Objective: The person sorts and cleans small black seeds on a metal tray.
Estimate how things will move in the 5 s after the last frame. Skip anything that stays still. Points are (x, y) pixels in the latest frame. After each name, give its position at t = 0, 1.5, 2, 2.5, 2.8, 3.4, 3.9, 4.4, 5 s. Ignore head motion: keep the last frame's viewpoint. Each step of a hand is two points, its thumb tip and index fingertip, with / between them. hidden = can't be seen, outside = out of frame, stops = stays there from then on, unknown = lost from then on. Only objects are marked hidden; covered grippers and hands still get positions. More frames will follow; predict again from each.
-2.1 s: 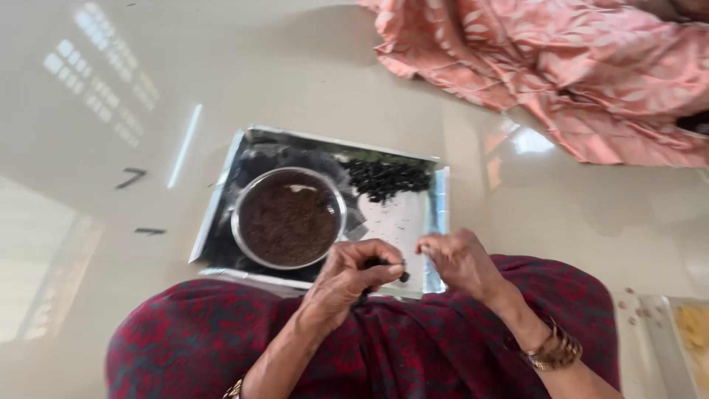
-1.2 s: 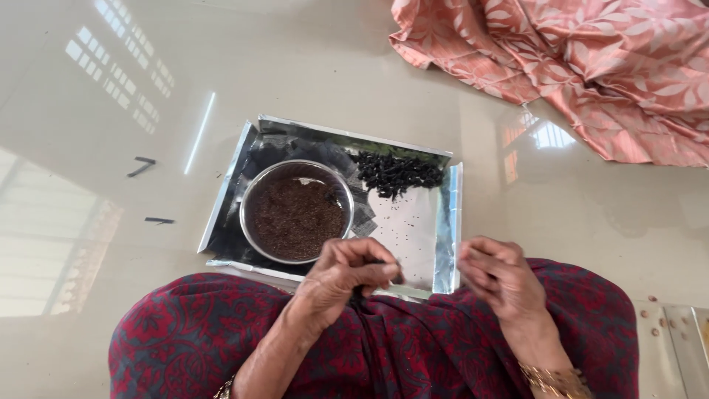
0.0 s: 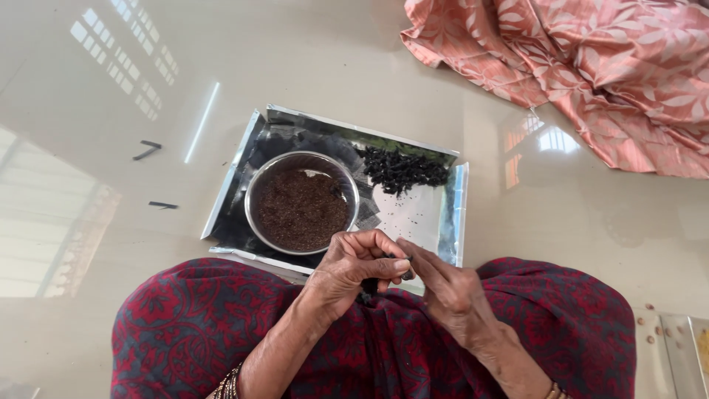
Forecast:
threaded string of black bundles: (371, 285) (375, 264) (367, 258) (354, 264) (357, 282) (352, 277) (360, 272) (365, 280) (367, 276)
left hand: (404, 264)/(398, 261) (394, 241)/(397, 244) (391, 234)/(392, 232) (391, 236)/(393, 236) (396, 260)/(396, 259) (391, 249)/(389, 242) (394, 248)/(393, 242) (397, 263)/(395, 244) (391, 247)/(398, 245)
right hand: (433, 273)/(405, 239) (576, 240)/(583, 226) (474, 246)/(458, 213) (456, 243)/(439, 239) (454, 229)/(445, 226) (441, 239)/(426, 241) (437, 236)/(430, 198) (431, 270)/(392, 240) (442, 281)/(410, 257)

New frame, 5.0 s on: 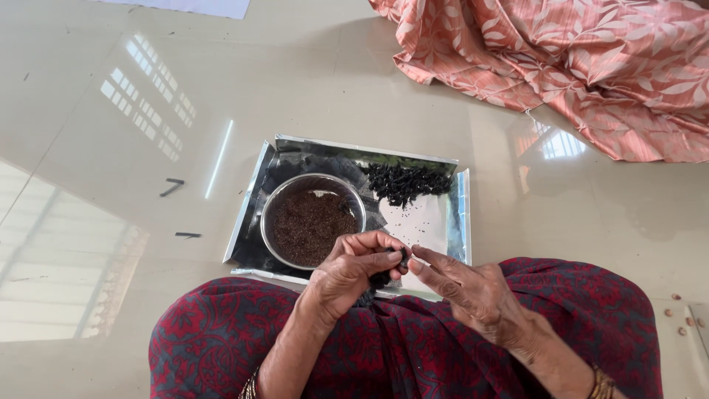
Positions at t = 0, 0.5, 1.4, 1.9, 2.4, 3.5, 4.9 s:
threaded string of black bundles: (376, 283) (365, 286) (381, 288) (396, 273) (399, 285) hidden (377, 266)
left hand: (396, 254)/(402, 252) (389, 250)/(389, 246) (420, 268)/(418, 266) (421, 255)/(419, 253) (425, 270)/(424, 267) (437, 310)/(447, 312) (412, 240)/(408, 243)
right hand: (449, 283)/(413, 261) (565, 241)/(568, 224) (501, 269)/(497, 234) (470, 248)/(450, 254) (441, 253)/(432, 260) (353, 210)/(361, 214) (427, 250)/(427, 265)

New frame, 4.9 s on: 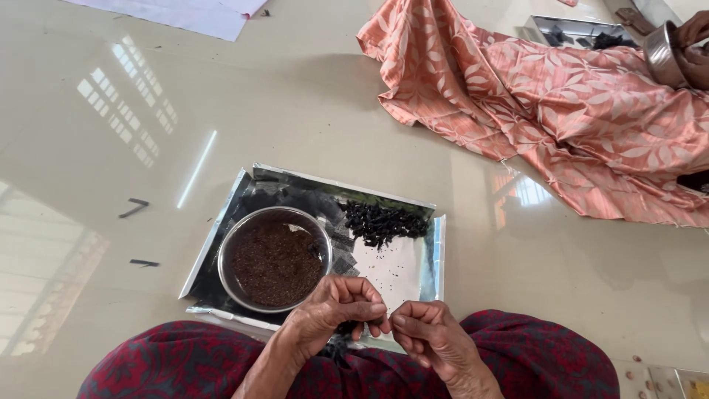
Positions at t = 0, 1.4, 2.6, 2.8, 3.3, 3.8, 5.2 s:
small black fabric bundle: hidden (401, 281) (372, 300) (374, 306) (378, 311) (378, 324) (376, 314)
left hand: (381, 309)/(376, 311) (380, 313)/(375, 312) (367, 296)/(364, 298) (368, 296)/(364, 299) (377, 307)/(372, 309) (377, 312)/(373, 317) (376, 322)/(372, 323)
right hand: (397, 315)/(396, 330) (412, 282)/(405, 278) (397, 261)/(391, 260) (370, 326)/(380, 307) (384, 317)/(387, 313) (378, 337)/(387, 316) (390, 320)/(383, 326)

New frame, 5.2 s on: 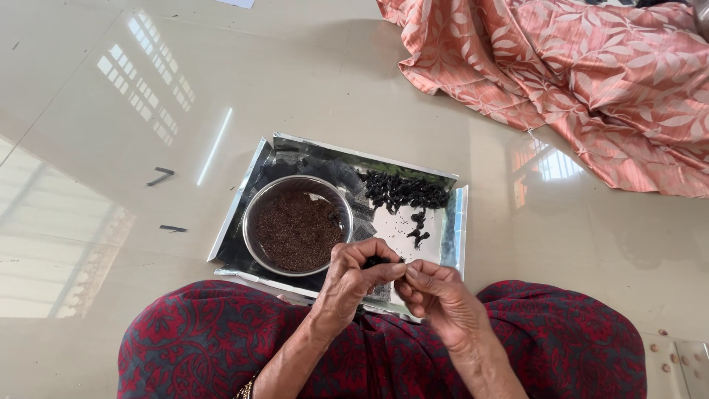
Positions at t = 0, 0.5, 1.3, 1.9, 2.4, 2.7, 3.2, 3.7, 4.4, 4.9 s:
threaded string of black bundles: (372, 272) (368, 281) (358, 287) (348, 294) (355, 296) (363, 285) (366, 297) (365, 312) (379, 297) (378, 300)
small black fabric bundle: (402, 263) (399, 261) (392, 267) (386, 268) (393, 277) (394, 273) (405, 277) hidden hidden hidden
left hand: (403, 268)/(398, 270) (396, 260)/(392, 266) (392, 257)/(388, 262) (387, 258)/(382, 261) (398, 266)/(392, 269) (395, 261)/(391, 264) (400, 271)/(398, 270) (405, 287)/(401, 289) (411, 294)/(409, 292) (409, 289)/(407, 285)
right hand: (415, 269)/(408, 275) (398, 272)/(404, 263) (435, 271)/(427, 275) (411, 278)/(404, 284) (436, 264)/(425, 271) (430, 261)/(420, 267) (400, 303)/(389, 302) (432, 276)/(427, 284) (481, 262)/(469, 260) (455, 269)/(450, 238)

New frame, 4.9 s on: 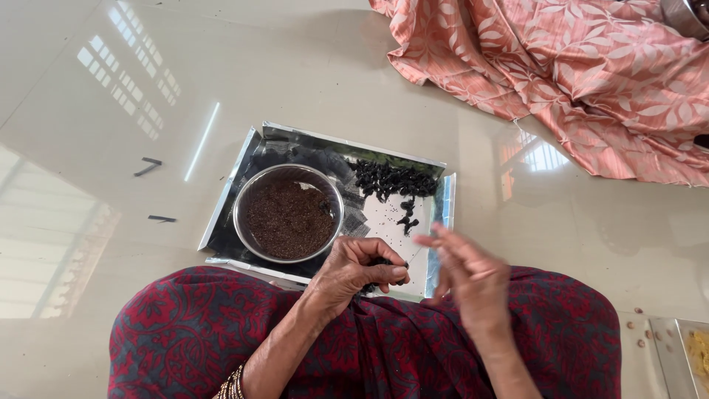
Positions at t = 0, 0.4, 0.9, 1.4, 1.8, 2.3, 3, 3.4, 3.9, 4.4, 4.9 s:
threaded string of black bundles: (371, 284) (365, 290) (364, 291) (364, 285) (365, 275) (361, 273) (357, 285) (356, 283) (361, 285) (359, 292) (370, 285)
left hand: (401, 272)/(399, 269) (397, 272)/(391, 260) (396, 278)/(399, 271) (392, 263)/(395, 259) (387, 251)/(388, 252) (388, 257)/(387, 257) (390, 263)/(389, 261) (388, 260)/(386, 258) (390, 263)/(389, 259) (392, 276)/(392, 262) (392, 267)/(395, 260)
right hand: (445, 252)/(440, 223) (431, 289)/(405, 255) (442, 291)/(392, 254) (438, 298)/(405, 273) (567, 257)/(578, 245) (570, 259)/(561, 245) (453, 255)/(435, 258) (435, 248)/(421, 250) (438, 248)/(433, 215) (435, 291)/(390, 253) (418, 297)/(379, 280)

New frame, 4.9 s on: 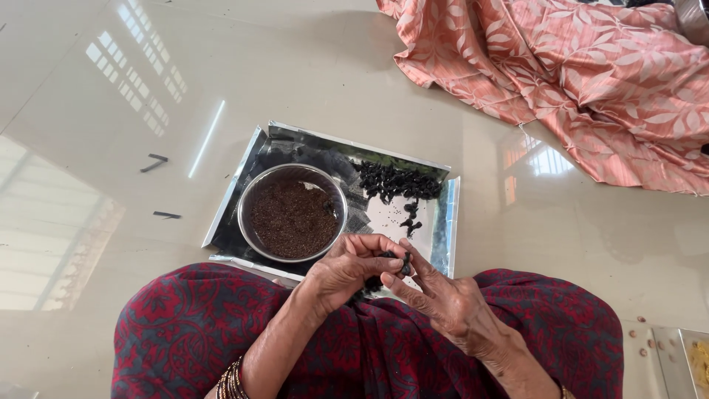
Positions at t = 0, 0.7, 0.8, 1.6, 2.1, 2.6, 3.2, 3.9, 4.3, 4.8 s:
threaded string of black bundles: (373, 282) (371, 282) (369, 282) (361, 278) (389, 271) (390, 279) (366, 283) (369, 279) (355, 284) (360, 285)
small black fabric bundle: hidden hidden hidden hidden hidden hidden hidden (419, 236) (434, 234) (413, 248)
left hand: (395, 264)/(399, 258) (393, 258)/(394, 258) (393, 256)/(394, 256) (392, 251)/(393, 251) (415, 275)/(413, 275) (413, 286)/(410, 288) (394, 258)/(394, 264) (403, 251)/(401, 256) (389, 256)/(387, 253) (389, 253)/(386, 249)
right hand: (421, 295)/(383, 276) (414, 285)/(409, 256) (423, 280)/(432, 238) (482, 239)/(473, 235) (513, 235)/(506, 237) (487, 244)/(480, 245) (623, 266)/(612, 268) (428, 238)/(427, 237) (438, 240)/(435, 237) (426, 261)/(422, 252)

